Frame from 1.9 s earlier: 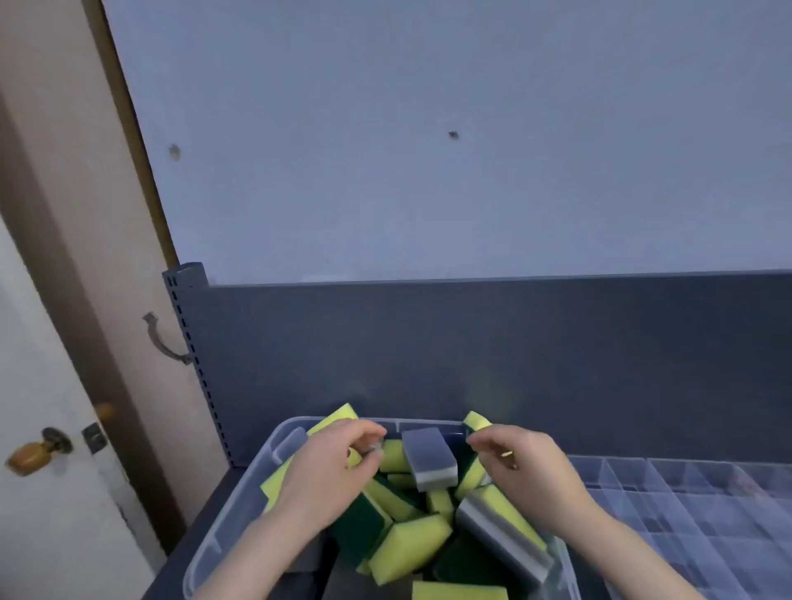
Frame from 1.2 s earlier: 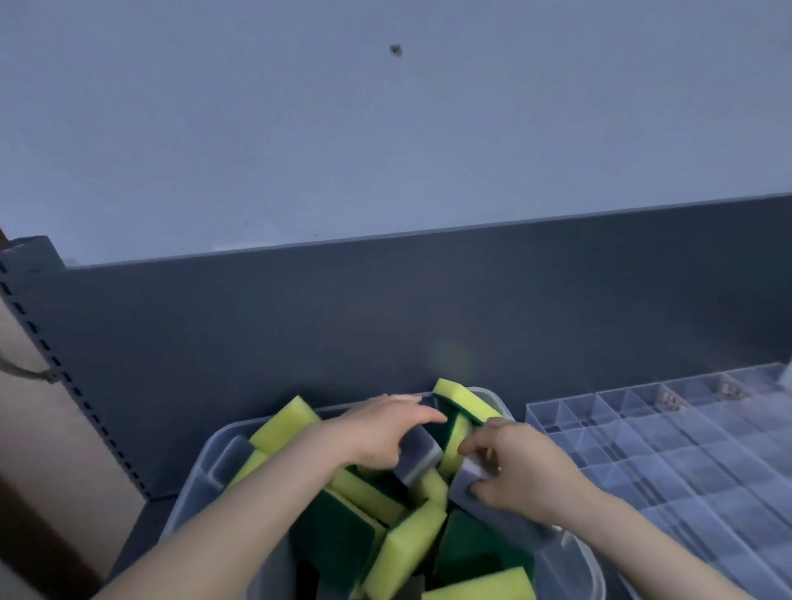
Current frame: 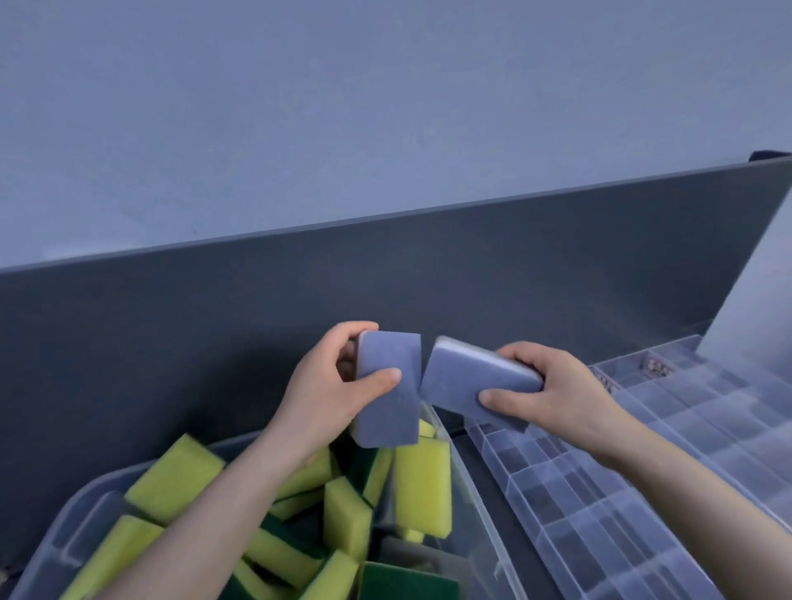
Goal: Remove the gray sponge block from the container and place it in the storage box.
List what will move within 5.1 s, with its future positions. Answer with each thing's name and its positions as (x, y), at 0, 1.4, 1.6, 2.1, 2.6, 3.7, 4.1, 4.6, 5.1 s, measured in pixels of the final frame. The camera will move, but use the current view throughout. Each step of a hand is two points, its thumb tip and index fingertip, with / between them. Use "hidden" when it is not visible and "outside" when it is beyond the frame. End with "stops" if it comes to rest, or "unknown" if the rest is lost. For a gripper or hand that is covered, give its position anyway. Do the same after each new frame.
gray sponge block: (387, 387) (507, 402) (506, 403) (505, 408) stops
gray sponge block: (480, 384) (552, 384) (548, 387) (531, 400) stops
gray sponge block: hidden outside outside outside outside outside (36, 535) (226, 458) (253, 469)
left hand: (398, 376)/(381, 329) (500, 403)/(490, 372) (498, 403)/(495, 381) (494, 414)/(491, 401) (497, 412)/(481, 377) (129, 596)/(127, 549) outside (107, 535)/(149, 493) outside/(174, 568)
right hand: (483, 397)/(487, 376) (549, 392)/(541, 371) (548, 386)/(536, 374) (542, 401)/(535, 397) (537, 405)/(513, 380) (241, 503)/(217, 487) (176, 462)/(168, 487) (238, 439)/(246, 433) (274, 448)/(277, 437)

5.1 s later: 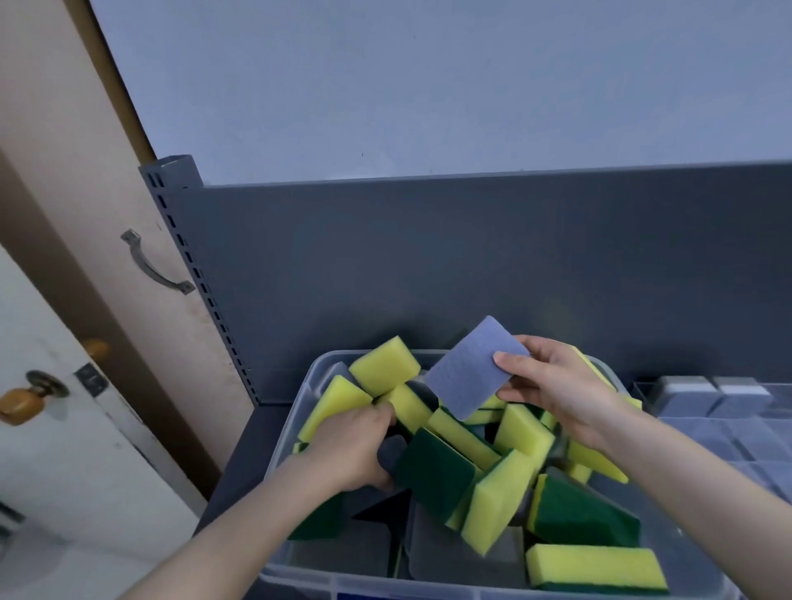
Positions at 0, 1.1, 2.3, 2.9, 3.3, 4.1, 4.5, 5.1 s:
gray sponge block: (474, 366) (716, 346) (783, 432) stops
gray sponge block: (389, 458) (628, 329) (730, 433) (712, 432) stops
gray sponge block: hidden hidden hidden hidden hidden hidden (515, 513) (457, 457)
yellow-green sponge: (497, 501) (497, 501) (497, 501) (497, 501) (497, 501) (407, 444) (382, 465) (375, 478)
left hand: (390, 486)/(386, 426) (602, 340)/(601, 303) (711, 430)/(709, 425) (737, 426)/(715, 378) (548, 438)/(535, 403) (382, 465)/(390, 440) (369, 467)/(371, 396) (403, 387)/(418, 406)
right hand: (493, 354)/(488, 350) (751, 348)/(747, 324) outside (786, 417)/(754, 393) (662, 444)/(624, 421) (523, 490)/(500, 463) (471, 489)/(467, 480) (494, 424)/(458, 420)

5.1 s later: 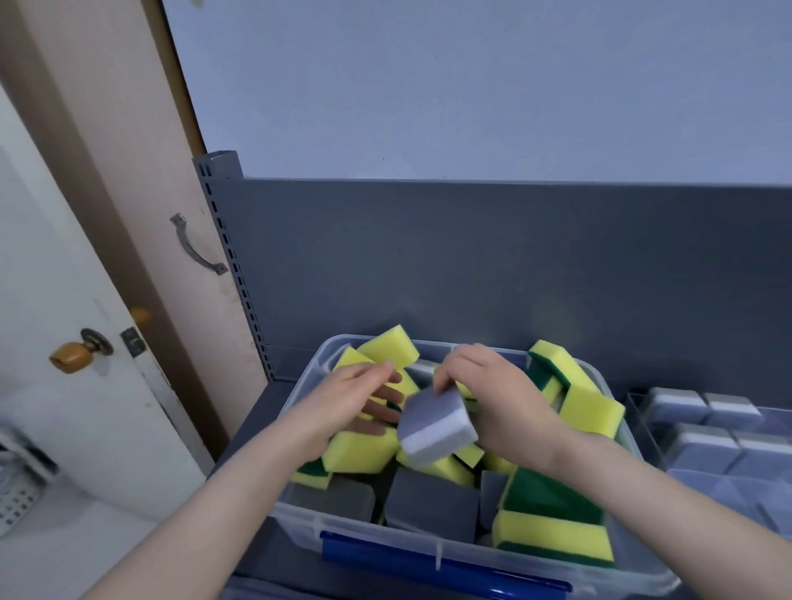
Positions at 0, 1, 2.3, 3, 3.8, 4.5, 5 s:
gray sponge block: (434, 424) (343, 394) (535, 373) (759, 435) (750, 491) (732, 499) (743, 503)
gray sponge block: (432, 504) (429, 518) (645, 378) outside outside (782, 507) outside
left hand: (395, 362)/(408, 381) (330, 381)/(324, 360) (531, 363)/(534, 334) (757, 428)/(737, 396) (758, 488)/(741, 444) (736, 499)/(725, 463) (749, 508)/(734, 466)
right hand: (470, 400)/(438, 393) (425, 505)/(385, 505) (651, 382)/(666, 343) outside outside outside/(783, 499) outside/(789, 496)

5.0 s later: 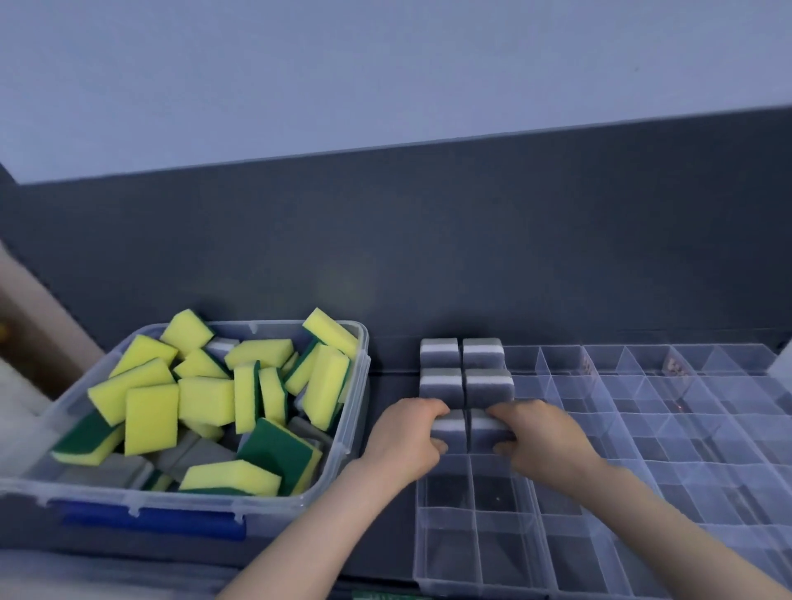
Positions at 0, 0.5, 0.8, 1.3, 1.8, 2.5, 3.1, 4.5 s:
gray sponge block: hidden hidden hidden hidden (226, 457) (260, 459) (223, 406) (147, 365)
gray sponge block: hidden hidden hidden hidden hidden (176, 434) (176, 434) (194, 392)
yellow-green sponge: (280, 454) (280, 454) (280, 454) (263, 445) (257, 437) (273, 353) (267, 346) (215, 475)
yellow-green sponge: (229, 479) (229, 479) (229, 479) (229, 479) (229, 479) (229, 479) (185, 462) (162, 474)
yellow-green sponge: (246, 397) (246, 397) (246, 397) (239, 418) (162, 452) (151, 452) stops
left hand: (445, 435)/(450, 401) (329, 396)/(333, 363) (208, 405)/(218, 378) (245, 403)/(278, 367) (178, 445)/(208, 425) (255, 444)/(266, 433) (217, 428)/(230, 400) (156, 360)/(159, 331)
right hand: (498, 438)/(489, 420) (388, 393)/(374, 361) (294, 396)/(284, 370) (267, 454)/(270, 422) (264, 434)/(263, 409) (289, 352)/(290, 317) (281, 346)/(281, 313) (244, 418)/(238, 384)

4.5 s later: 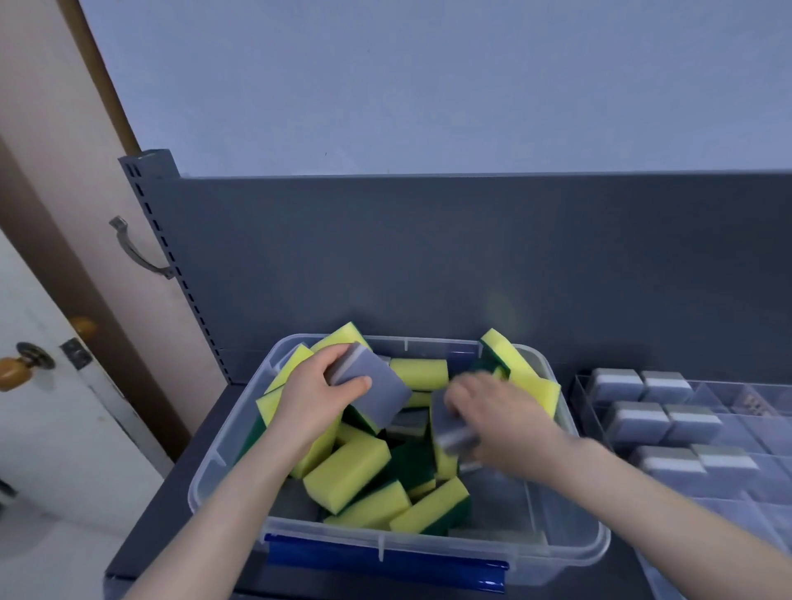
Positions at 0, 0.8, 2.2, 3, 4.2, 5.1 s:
gray sponge block: (369, 385) (367, 383) (741, 504) (719, 530) (734, 543) hidden
gray sponge block: (453, 421) (459, 423) outside (788, 535) hidden (752, 503)
left hand: (367, 378)/(359, 346) (370, 379)/(355, 344) (710, 500)/(713, 458) (700, 533)/(712, 510) (479, 426)/(478, 400) (411, 398)/(420, 384)
right hand: (467, 448)/(452, 409) (460, 417)/(470, 381) outside (785, 545)/(742, 513) (593, 444)/(567, 420) (530, 443)/(498, 434)

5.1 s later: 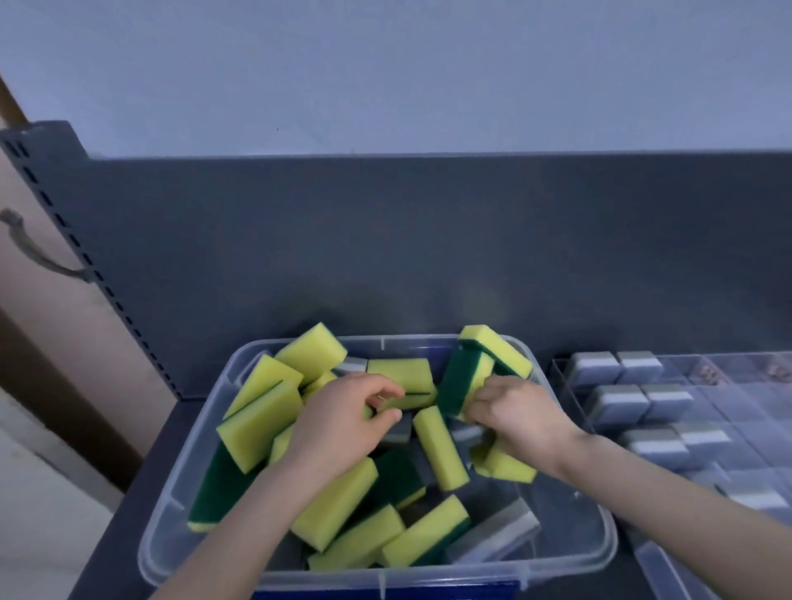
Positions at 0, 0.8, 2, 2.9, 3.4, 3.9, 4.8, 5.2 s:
gray sponge block: hidden (475, 437) (431, 379) (329, 357) (329, 365) (336, 369) (549, 372) (749, 466)
gray sponge block: hidden hidden hidden hidden (420, 447) (417, 465) (660, 403) outside
left hand: (398, 408)/(407, 391) (429, 379)/(411, 351) (419, 395)/(406, 370) (343, 360)/(314, 341) (339, 357)/(313, 340) (347, 362)/(322, 341) (579, 370)/(561, 323) outside/(781, 421)
right hand: (523, 441)/(490, 436) (516, 419)/(508, 452) (456, 388)/(461, 354) (383, 424)/(394, 427) (448, 474)/(442, 475) (409, 486)/(384, 403) (666, 408)/(669, 358) outside

